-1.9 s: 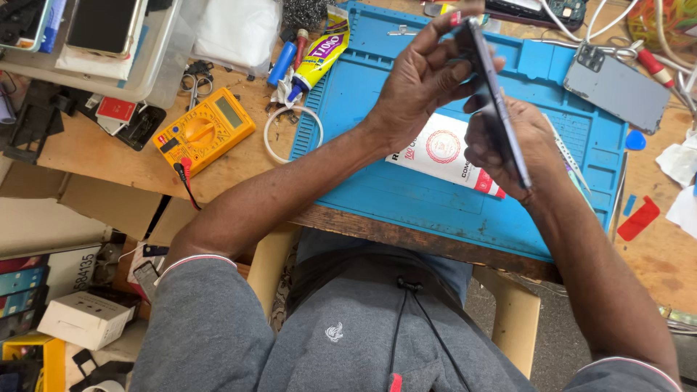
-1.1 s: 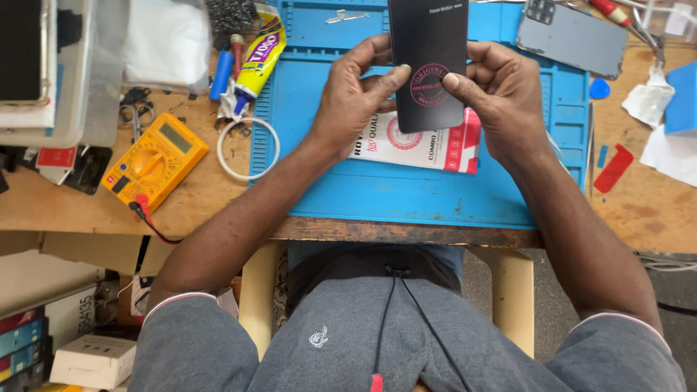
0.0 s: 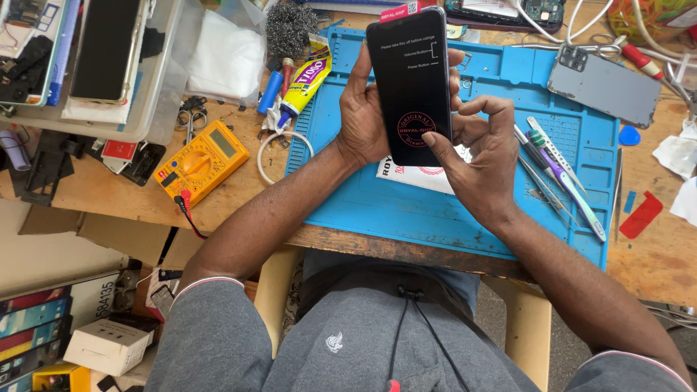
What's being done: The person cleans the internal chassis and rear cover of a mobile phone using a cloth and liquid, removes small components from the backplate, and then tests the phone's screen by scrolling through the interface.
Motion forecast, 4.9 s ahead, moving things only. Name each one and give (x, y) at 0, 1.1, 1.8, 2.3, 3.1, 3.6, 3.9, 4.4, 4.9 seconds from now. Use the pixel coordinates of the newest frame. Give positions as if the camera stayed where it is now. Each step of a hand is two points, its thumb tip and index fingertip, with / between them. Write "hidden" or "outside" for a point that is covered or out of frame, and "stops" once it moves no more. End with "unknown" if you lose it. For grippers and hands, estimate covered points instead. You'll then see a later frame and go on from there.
purple toothbrush: (566, 183) (566, 183) (566, 183) (598, 160) (554, 121) (551, 132) (574, 128) (601, 149) (601, 149)
black and silver screwdriver: (536, 156) (536, 156) (536, 156) (536, 156) (512, 136) (555, 121) (594, 127) (662, 137) (647, 151)
silver perforated tweezers: (553, 150) (553, 150) (553, 150) (556, 141) (559, 127) (527, 129) (549, 125) (593, 145) (647, 169)
thin dark metal tweezers: (544, 187) (544, 187) (544, 187) (582, 134) hidden hidden hidden (612, 187) (612, 187)
left hand: (355, 47)/(448, 58) (357, 54)/(438, 63) (359, 50)/(437, 70) (363, 52)/(442, 73) (365, 59)/(434, 90) (370, 54)/(445, 72) (370, 48)/(445, 65) (371, 52)/(447, 68) (369, 48)/(446, 61)
right hand: (428, 134)/(464, 109) (628, 72)/(609, 72) (532, 176)/(561, 131) (576, 168)/(593, 134) (516, 165)/(527, 142) (537, 164)/(567, 121) (560, 157)/(575, 121) (643, 140)/(661, 120) (453, 146)/(451, 118)

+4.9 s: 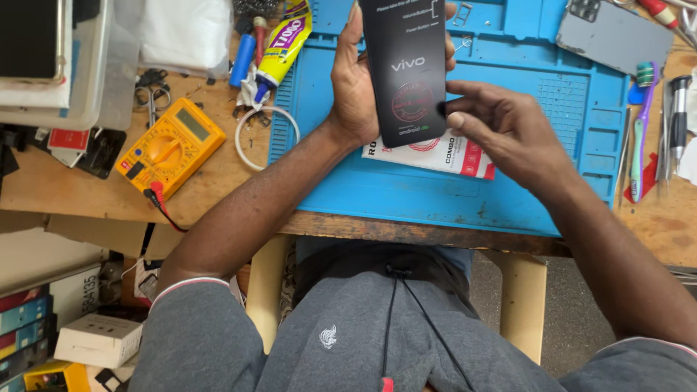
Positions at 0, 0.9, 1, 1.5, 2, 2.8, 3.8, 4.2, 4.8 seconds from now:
black-screen vivo smartphone: (406, 63) (478, 102) (471, 116) (436, 125) (433, 129) (412, 42) (395, 65) stops
white and red screen packet: (430, 151) (430, 151) (417, 128) (425, 152) (424, 195) (404, 105) stops
grey phone back cover: (614, 39) (614, 39) (614, 39) (614, 39) (614, 39) (594, 29) (429, 153) stops
purple toothbrush: (641, 128) (641, 128) (641, 128) (641, 128) (641, 128) (641, 128) (582, 191) (589, 186) (550, 168)
left hand: (352, 11)/(442, 23) (355, 86)/(372, 79) (363, 137)/(376, 117) (412, 172)/(401, 120) (406, 122)/(409, 90) (383, 55)/(377, 5) (377, 145)/(375, 128) (376, 135)/(373, 141) (359, 134)/(352, 133)
right hand: (451, 122)/(447, 88) (517, 149)/(506, 127) (514, 154)/(502, 132) (466, 166)/(476, 117) (443, 164)/(475, 94) (586, 76)/(600, 52) (433, 182)/(433, 122) (478, 188)/(483, 132) (538, 180)/(540, 165)

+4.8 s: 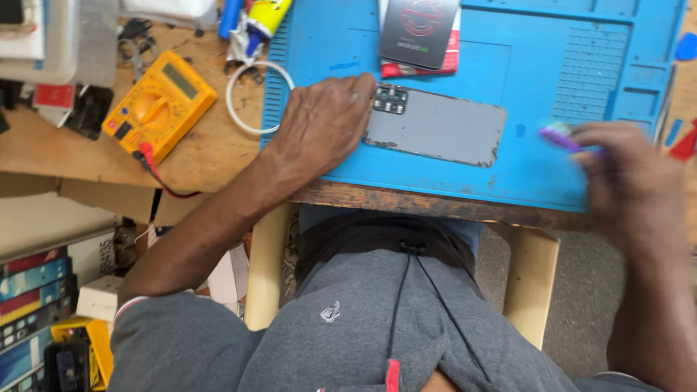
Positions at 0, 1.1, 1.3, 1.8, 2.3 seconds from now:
purple toothbrush: (583, 147) (498, 164) (451, 165) (471, 153) (463, 106)
left hand: (363, 101)/(356, 99) (344, 142)/(368, 110) (439, 181)/(444, 136) (65, 119)/(14, 102) (166, 25)/(148, 4)
right hand: (563, 160)/(568, 143) (478, 185)/(488, 118) (471, 168)/(457, 142) (496, 163)/(480, 120) (489, 120)/(484, 73)

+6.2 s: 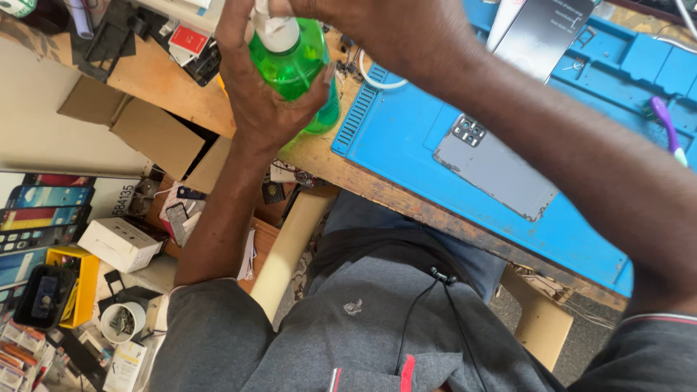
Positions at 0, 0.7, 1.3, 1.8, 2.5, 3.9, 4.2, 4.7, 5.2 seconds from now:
grey phone back cover: (498, 169) (498, 169) (498, 169) (498, 169) (527, 163) stops
green liquid spray bottle: (294, 71) (291, 74) (284, 60) (314, 64) stops
small white cleaning cloth: (265, 11) outside outside (432, 81) (570, 168) (566, 156) (562, 172) (569, 148) (562, 174)
left hand: (331, 69)/outside (327, 71)/(239, 1) (327, 63)/outside (399, 151)/(402, 106) (507, 192)/(539, 160) stops
right hand: (301, 12)/(321, 1) (290, 5)/outside (296, 12)/outside (454, 96)/(459, 77) (578, 152)/(582, 153) (578, 162)/(580, 162) (572, 176)/(579, 177) (578, 154)/(583, 151) (577, 185)/(579, 180)

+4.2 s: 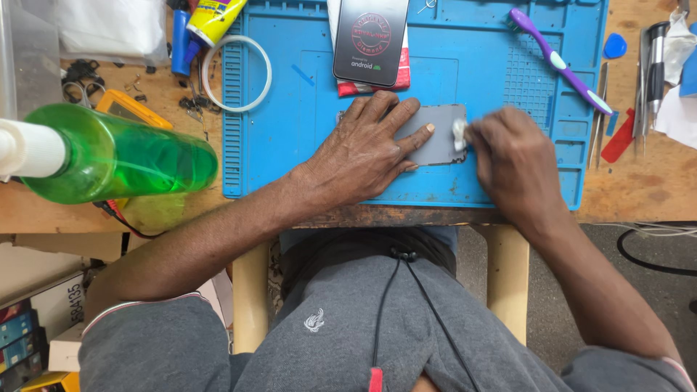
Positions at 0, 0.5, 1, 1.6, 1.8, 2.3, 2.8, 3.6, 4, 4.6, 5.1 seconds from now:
grey phone back cover: (419, 135) (421, 138) (425, 138) (421, 142) (421, 141) (421, 141) (422, 144) (419, 142) (432, 163) (440, 158) (458, 135)
small white cleaning cloth: (460, 134) (458, 108) (461, 137) (460, 129) (459, 160) (462, 159) (460, 125) (450, 130) (462, 180) (475, 189) (484, 178)
left hand: (415, 174)/(430, 132) (414, 175)/(428, 132) (414, 173)/(430, 131) (414, 176)/(430, 135) (414, 175)/(428, 133) (416, 175)/(431, 133) (416, 177)/(431, 136) (416, 175)/(432, 132) (420, 188)/(443, 158) (420, 189)/(444, 175) (431, 153)/(449, 118)
right hand: (471, 136)/(477, 135) (468, 110)/(472, 106) (478, 144)/(477, 139) (475, 132)/(479, 131) (476, 164)/(475, 162) (479, 165)/(476, 158) (476, 131)/(476, 128) (467, 136)/(464, 130) (479, 183)/(478, 172) (488, 187)/(494, 176) (501, 178)/(502, 172)

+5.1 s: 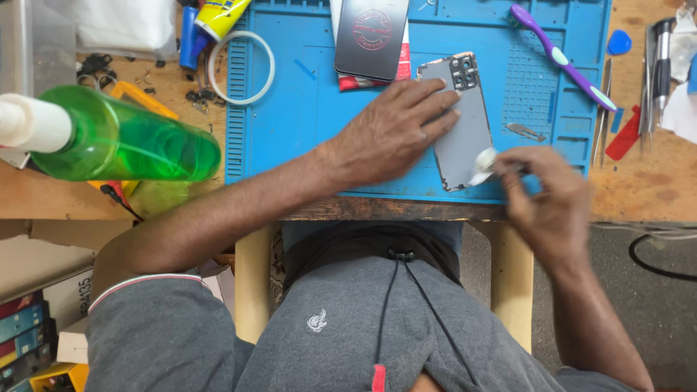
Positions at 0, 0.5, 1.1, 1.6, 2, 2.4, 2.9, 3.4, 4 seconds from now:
grey phone back cover: (457, 122) (454, 122) (454, 122) (455, 126) (452, 127) (451, 128) (454, 130) (438, 109) (437, 107)
small white cleaning cloth: (484, 166) (476, 115) (477, 157) (475, 103) (470, 83) (462, 63) (486, 113) (500, 103) (492, 92)
left hand: (431, 142)/(449, 107) (445, 179)/(460, 121) (442, 178)/(460, 122) (441, 181)/(458, 113) (443, 180)/(454, 109) (442, 181)/(452, 109) (437, 187)/(437, 118) (442, 168)/(464, 113) (442, 166)/(463, 111)
right hand: (500, 166)/(501, 160) (487, 115)/(491, 117) (496, 154)/(488, 144) (488, 92)/(491, 98) (484, 73)/(483, 76) (483, 64)/(480, 69) (504, 105)/(501, 93) (519, 97)/(514, 82) (502, 91)/(503, 91)

